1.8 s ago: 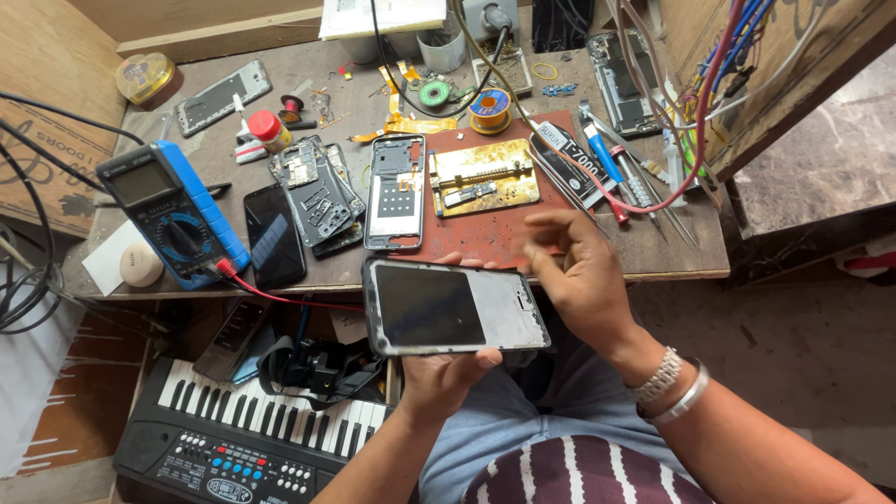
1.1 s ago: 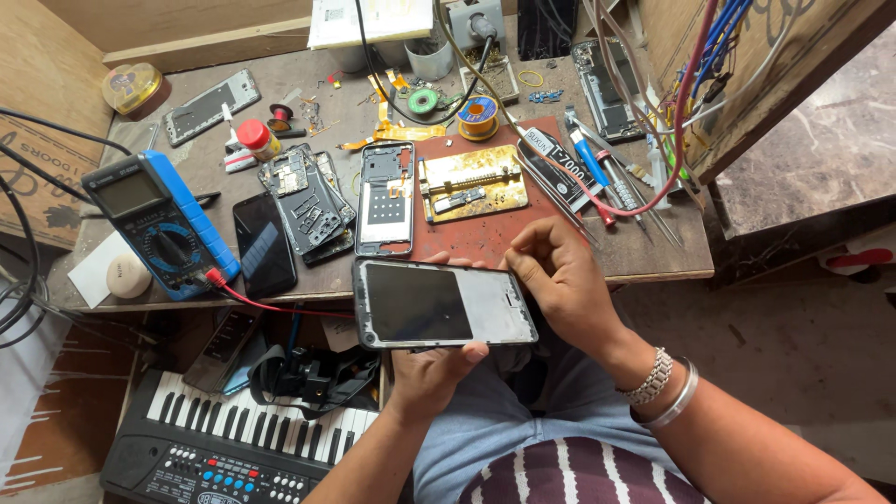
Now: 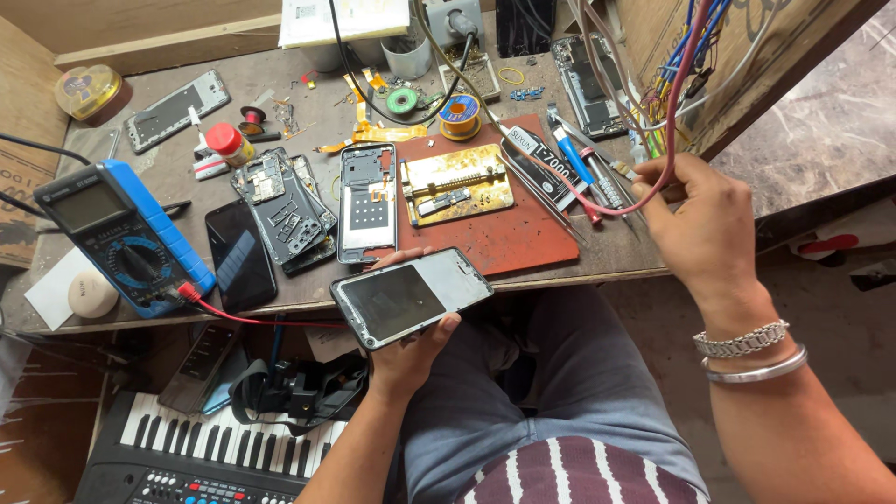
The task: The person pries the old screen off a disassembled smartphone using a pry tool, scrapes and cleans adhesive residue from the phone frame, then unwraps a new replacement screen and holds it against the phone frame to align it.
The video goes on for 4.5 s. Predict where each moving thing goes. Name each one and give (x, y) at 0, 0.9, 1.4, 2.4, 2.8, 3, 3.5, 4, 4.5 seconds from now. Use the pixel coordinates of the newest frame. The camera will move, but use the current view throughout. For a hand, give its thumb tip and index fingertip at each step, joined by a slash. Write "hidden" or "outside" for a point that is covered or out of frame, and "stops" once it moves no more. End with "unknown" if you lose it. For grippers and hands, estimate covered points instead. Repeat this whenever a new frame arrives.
blue-handled cleaning tool: (571, 154) (586, 134) (563, 309) (540, 276) (544, 275) (540, 269) (508, 255) (501, 249) (513, 264)
left hand: (459, 314)/(409, 253) (469, 314)/(413, 251) (474, 318)/(416, 250) (479, 317)/(415, 255) (479, 320)/(416, 255) (480, 318)/(416, 255) (479, 318)/(416, 257) (481, 316)/(427, 256) (481, 315)/(417, 255)
right hand: (635, 184)/(642, 170) (595, 179)/(608, 146) (549, 354)/(543, 322) (518, 286)/(510, 268) (516, 285)/(511, 272) (515, 284)/(508, 266) (483, 267)/(477, 246) (476, 253)/(465, 232) (483, 261)/(481, 251)

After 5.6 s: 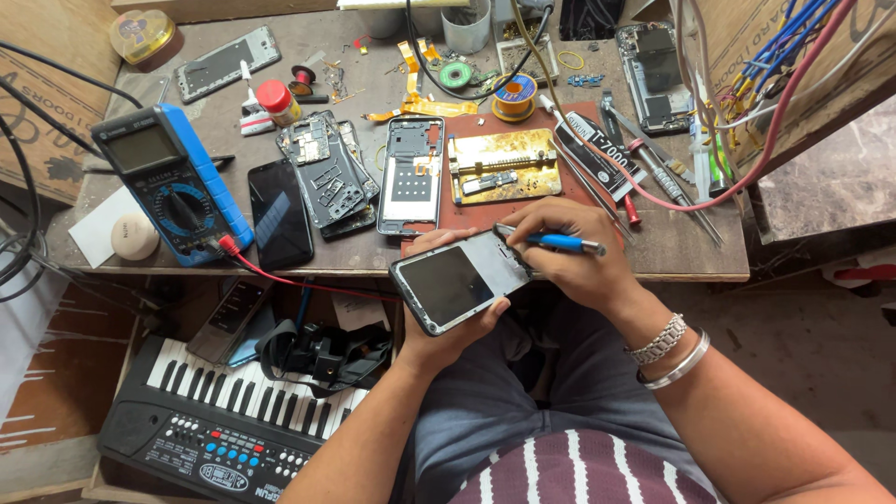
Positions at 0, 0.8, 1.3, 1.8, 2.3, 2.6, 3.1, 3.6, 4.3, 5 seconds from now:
smartphone frame: (459, 280) (450, 273) (444, 270) (455, 266) (458, 263) (433, 258) (445, 260) (453, 262) (452, 263) (397, 249)
blue-handled cleaning tool: (556, 242) (628, 252) (638, 267) (641, 176) stops
white bubble-wrap sleeve: (402, 3) (402, 3) (402, 3) (402, 3) (402, 3) (402, 3) (402, 3) outside outside (329, 49)
left hand: (510, 303)/(455, 236) (498, 297)/(455, 230) (484, 296)/(444, 231) (495, 293)/(452, 229) (492, 291)/(451, 225) (424, 286)/(449, 221) (413, 283)/(474, 222) (420, 283)/(482, 225) (421, 285)/(480, 224) (380, 274)/(415, 207)
right hand: (533, 251)/(522, 242) (593, 272)/(593, 272) (634, 294)/(632, 248) (639, 238)/(655, 198) (600, 267)/(590, 260) (499, 194)/(482, 172) (353, 32)/outside (418, 39)/outside (425, 31)/outside (382, 92)/(390, 50)

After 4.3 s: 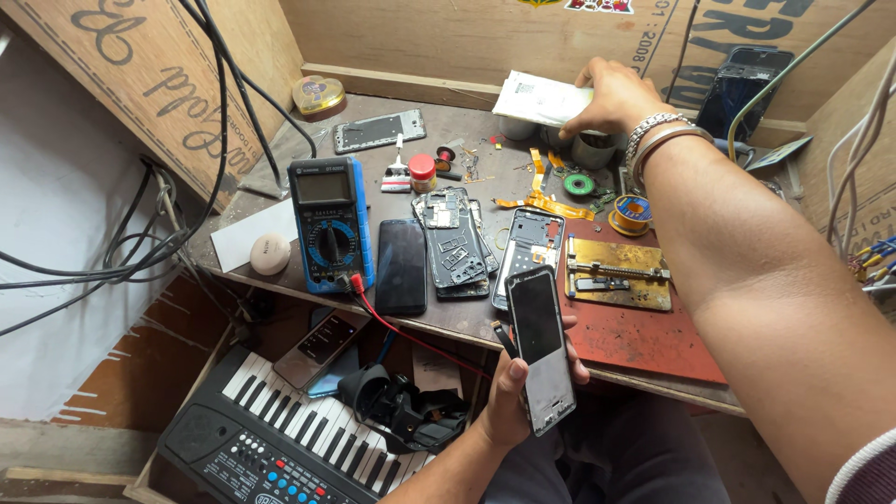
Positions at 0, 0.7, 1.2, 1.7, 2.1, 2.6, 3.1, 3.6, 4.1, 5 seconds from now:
smartphone frame: (539, 349) (487, 321) (420, 273) (403, 231) (386, 235) (377, 242) (338, 223) (275, 175) (384, 318) (342, 359)
white bubble-wrap sleeve: (543, 101) (515, 150) (509, 280) (523, 268) (516, 270) (519, 275) (486, 253) (413, 231) (391, 319) (358, 453)
replacement screen with green backing: hidden hidden hidden hidden hidden (556, 312) (565, 310) (645, 361) (634, 373) (620, 350)
left hand: (514, 363)/(567, 317) (471, 342)/(508, 286) (484, 283)/(468, 246) (502, 280)/(480, 236) (472, 289)/(460, 223) (446, 292)/(430, 214) (412, 274)/(408, 196) (399, 248)/(326, 178) (417, 380)/(353, 305) (385, 406)/(356, 344)
right hand: (548, 141)/(571, 71) (514, 184)/(521, 151) (512, 313)/(502, 263) (567, 278)/(532, 265) (571, 296)/(542, 275) (583, 299)/(541, 281) (602, 328)/(584, 303) (690, 331)/(673, 324) (649, 325)/(627, 342) (670, 335)/(599, 302)

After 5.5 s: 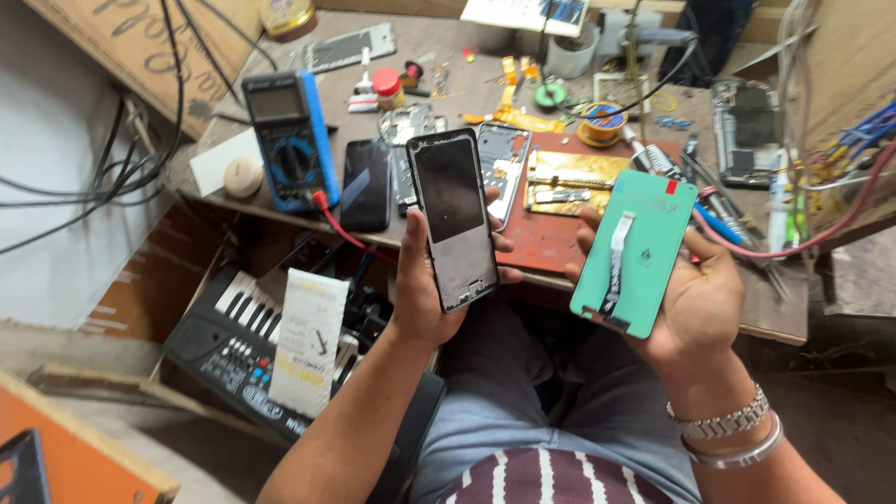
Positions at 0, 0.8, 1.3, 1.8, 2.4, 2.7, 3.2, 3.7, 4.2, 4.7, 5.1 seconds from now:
smartphone frame: (452, 220) (449, 207) (445, 211) (471, 223) (474, 227) (489, 233) (499, 241) (504, 246) (507, 251) stops
replacement screen with green backing: (634, 253) (585, 261) (593, 263) (611, 248) (664, 228) (627, 228) (588, 236) (597, 229) (539, 232) (521, 243) (522, 246)
left hand: (406, 211)/(489, 193) (421, 222)/(459, 172) (418, 233)/(453, 170) (462, 258)/(474, 180) (467, 260)/(470, 175) (487, 270)/(483, 180) (501, 278)/(489, 188) (503, 284)/(496, 191) (505, 286)/(504, 194) (504, 290)/(510, 191) (506, 293)/(518, 197)
right hand: (690, 224)/(618, 197) (573, 304)/(637, 208) (576, 306)/(642, 209) (594, 295)/(669, 192) (638, 277)/(739, 178) (605, 277)/(690, 170) (575, 281)/(636, 172) (583, 276)/(644, 164) (534, 292)/(576, 183) (514, 303)/(533, 212) (512, 306)/(522, 230)

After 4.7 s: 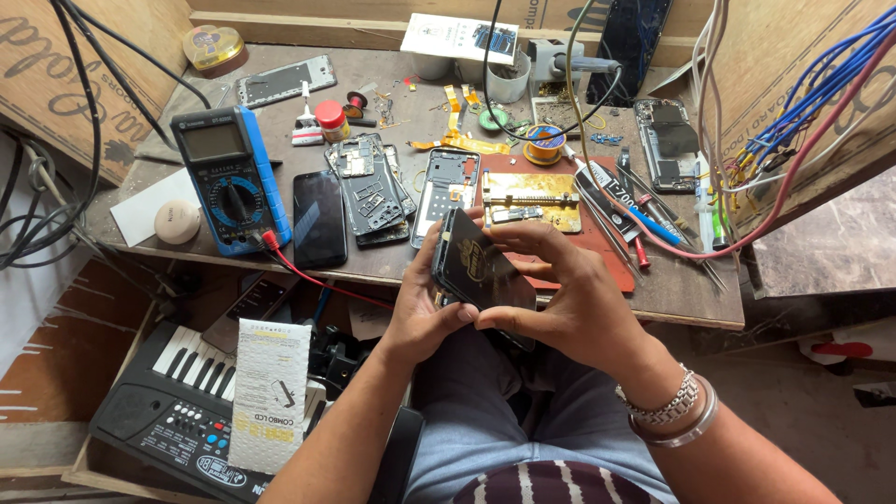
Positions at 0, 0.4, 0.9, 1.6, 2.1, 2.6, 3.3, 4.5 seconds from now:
smartphone frame: (476, 272) (478, 273) (489, 273) (488, 274) (487, 270) (484, 266) (483, 261) (498, 284)
left hand: (473, 313)/(466, 214) (476, 316)/(474, 219) (476, 306)/(459, 222) (463, 260)/(461, 250) (426, 246)/(430, 237) (411, 249)/(413, 232) (412, 245)/(416, 226) (468, 298)/(496, 238)
right hand: (483, 324)/(492, 233) (482, 328)/(484, 251) (483, 325)/(493, 250) (476, 323)/(502, 253) (542, 306)/(539, 278) (545, 304)/(558, 274) (547, 304)/(557, 272) (532, 336)/(541, 298)

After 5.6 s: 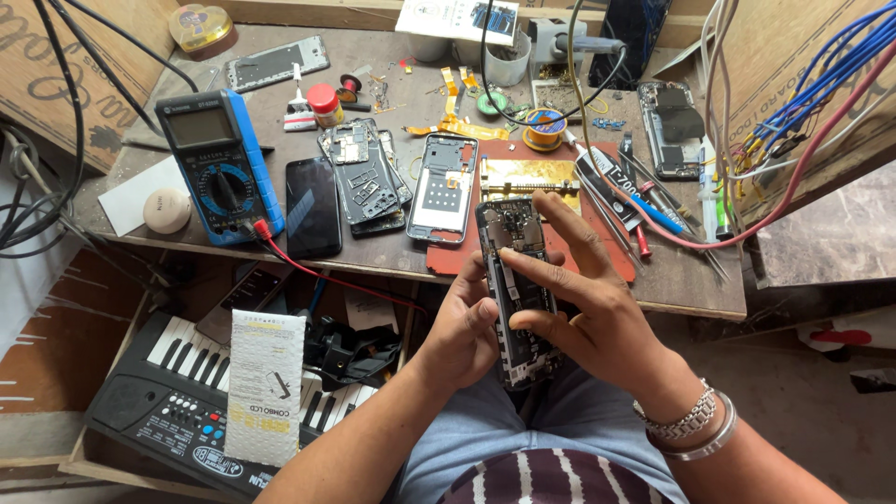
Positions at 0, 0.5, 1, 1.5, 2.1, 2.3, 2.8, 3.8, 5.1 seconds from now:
left hand: (485, 305)/(511, 252) (485, 305)/(513, 252) (485, 305)/(515, 253) (492, 306)/(505, 260) (502, 303)/(505, 253) (511, 305)/(507, 254) stops

